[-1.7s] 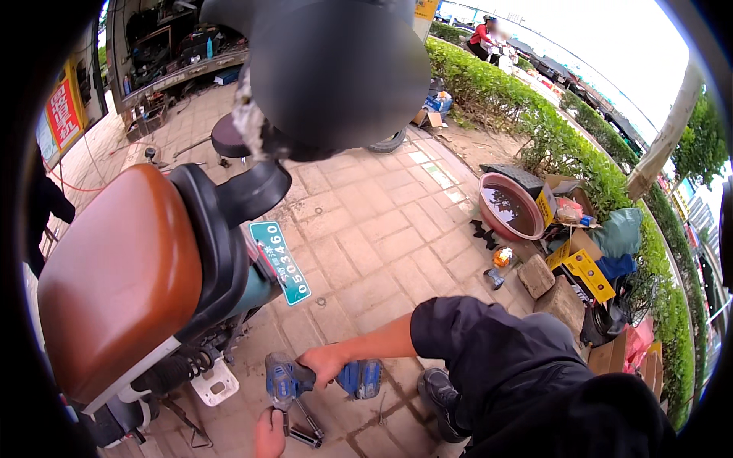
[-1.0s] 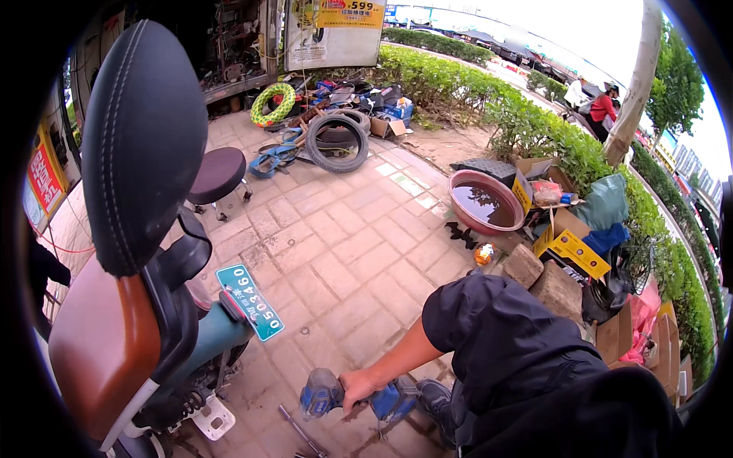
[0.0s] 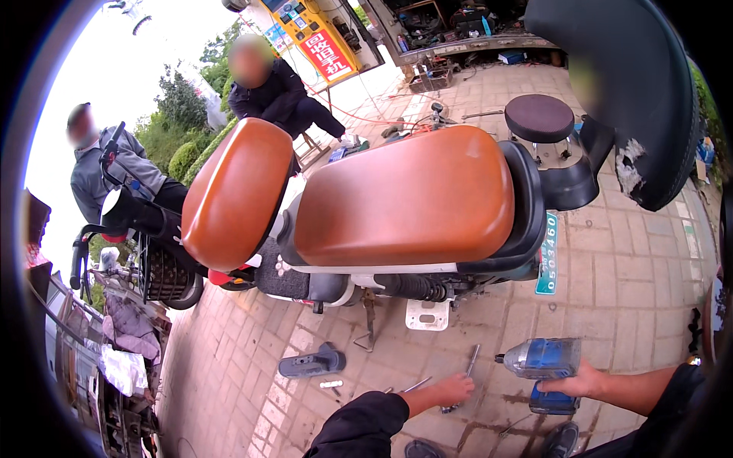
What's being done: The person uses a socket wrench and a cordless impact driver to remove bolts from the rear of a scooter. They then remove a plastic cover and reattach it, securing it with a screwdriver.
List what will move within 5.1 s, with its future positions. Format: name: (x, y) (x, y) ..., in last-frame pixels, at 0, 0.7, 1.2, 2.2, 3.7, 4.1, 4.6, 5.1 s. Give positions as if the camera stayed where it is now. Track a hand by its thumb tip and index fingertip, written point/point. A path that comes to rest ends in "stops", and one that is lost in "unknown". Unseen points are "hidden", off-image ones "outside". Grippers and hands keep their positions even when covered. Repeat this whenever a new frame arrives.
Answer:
blue cordless impact driver: (547, 370) (543, 360) (509, 387) (468, 424) (456, 409) (460, 412) stops
long metal socket extension bar: (471, 366) (464, 366) (433, 388) (435, 362) (436, 348) (444, 349) (447, 343) (447, 341)
left hand: (460, 399)/(460, 399) (459, 385)/(460, 369) (439, 409)/(437, 391) (437, 375)/(444, 372) (438, 356)/(443, 364) (444, 362)/(449, 367) stops
right hand: (539, 388)/(535, 366) (535, 381)/(528, 362) (507, 409)/(494, 391) (475, 439)/(466, 411) (457, 423)/(457, 397) (464, 427)/(462, 401) stops

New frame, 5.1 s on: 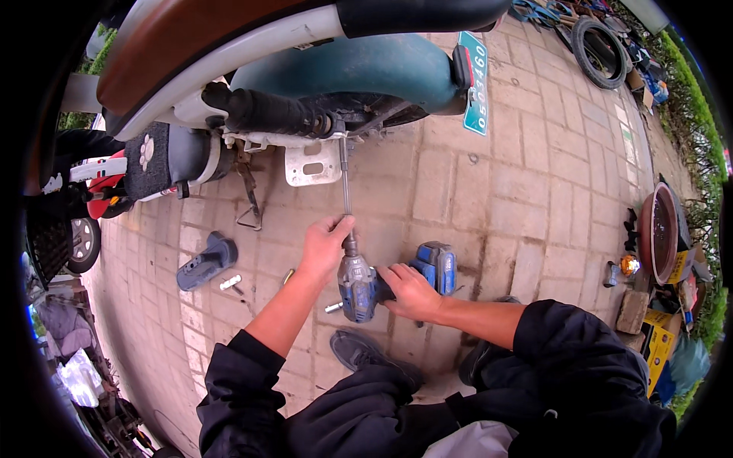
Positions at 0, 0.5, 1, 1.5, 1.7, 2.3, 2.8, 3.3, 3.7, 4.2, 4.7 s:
blue cordless impact driver: (384, 284) (406, 324) (402, 310) (429, 269) (437, 262) (431, 259) stops
long metal socket extension bar: (346, 192) (334, 261) (337, 319) (300, 346) (317, 346) stops
dark gray plastic cover: (207, 263) (207, 263) (207, 263) (207, 263) (207, 263) (207, 263) (207, 263) (207, 263) (211, 266) (214, 272) (286, 227)
left hand: (352, 219)/(354, 226) (343, 277)/(343, 286) (347, 326)/(341, 307) (317, 315)/(306, 312) (310, 316)/(300, 314) (254, 304)/(249, 305) (243, 283)/(239, 277) (240, 281)/(233, 281) (221, 261)/(198, 261) (234, 286)/(208, 287) (304, 271)/(271, 255)
right hand: (391, 302)/(382, 270) (419, 343)/(394, 311) (398, 329)/(387, 319) (415, 266)/(418, 266) (428, 254)/(427, 255) (410, 248)/(423, 236) (372, 267)/(386, 254) (352, 273)/(365, 262) (350, 267)/(361, 253) (331, 265)/(337, 250) (338, 258)/(334, 232)

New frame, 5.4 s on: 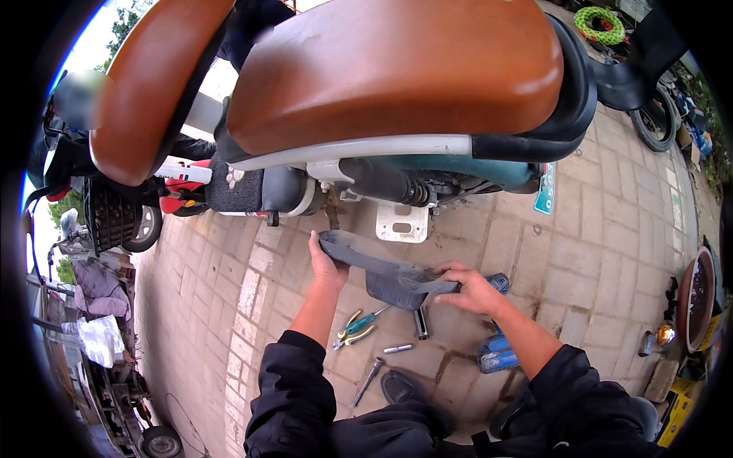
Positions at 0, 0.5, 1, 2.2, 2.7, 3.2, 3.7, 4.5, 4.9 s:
dark gray plastic cover: (389, 275) (391, 246) (398, 231) (396, 238) (393, 236) (393, 230) (397, 224) (396, 229) (395, 229)
left hand: (312, 229)/(334, 226) (316, 196)/(335, 193) (310, 194)/(326, 190) (326, 225)/(332, 219) (319, 249)/(340, 249) (317, 246)/(341, 246) (327, 222)/(335, 215) (357, 215)/(374, 214) (320, 187)/(342, 191)
right hand: (441, 299)/(439, 284) (437, 266)/(444, 245) (440, 238)/(449, 215) (441, 226)/(451, 212) (440, 240)/(451, 240) (449, 225)/(454, 235) (451, 224)/(457, 235) (450, 231)/(455, 232) (451, 237)/(455, 239)

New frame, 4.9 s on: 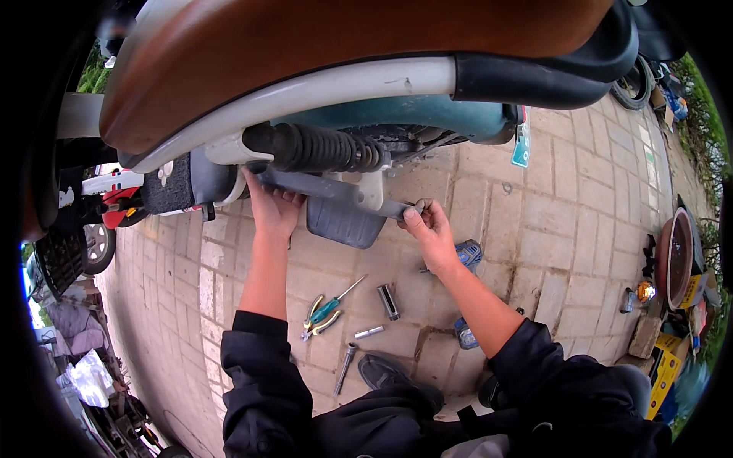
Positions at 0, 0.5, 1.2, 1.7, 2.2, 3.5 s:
left hand: (249, 172)/(276, 169) (275, 225)/(311, 217) (309, 208)/(318, 207) (243, 171)/(251, 173) (261, 172)/(257, 166) (262, 166)/(259, 163)
right hand: (409, 209)/(413, 210) (412, 199)/(412, 198) (395, 215)/(401, 219) (400, 196)/(401, 197) (384, 210)/(407, 194) (383, 221)/(404, 208)

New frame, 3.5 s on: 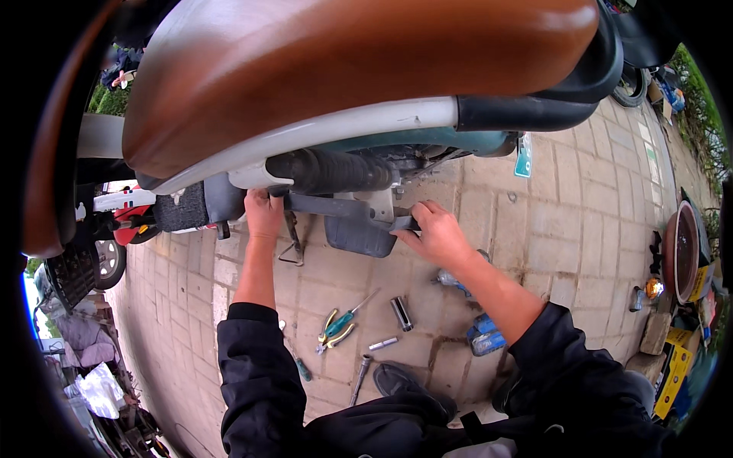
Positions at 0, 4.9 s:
left hand: (278, 184)/(275, 181) (304, 252)/(321, 245)

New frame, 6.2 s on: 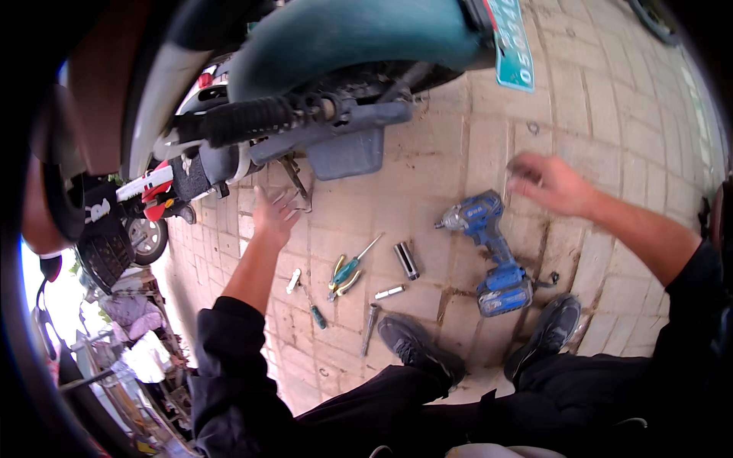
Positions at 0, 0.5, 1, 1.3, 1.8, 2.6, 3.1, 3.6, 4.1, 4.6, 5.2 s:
dark gray plastic cover: (339, 141) (374, 135) (365, 138) (373, 139) (372, 145) hidden hidden hidden hidden (360, 156) (349, 138)
left hand: (258, 188)/(283, 190) (296, 172)/(302, 157) (302, 173)/(312, 161) (297, 165)/(307, 152) (263, 152)/(288, 139) (260, 154)/(276, 136) (265, 164)/(285, 145) (263, 161)/(287, 144) (260, 163)/(288, 146) (261, 150)/(284, 134) (315, 155)/(333, 150)
right hand: (510, 182)/(511, 169) (377, 151)/(388, 163) (375, 154)/(387, 165) (376, 150)/(387, 163) (373, 147)/(387, 151) (388, 151)/(391, 138) (403, 158)/(409, 142) (329, 143)/(338, 120) (314, 144)/(322, 120) (387, 136)/(395, 102) (384, 148)/(408, 123)

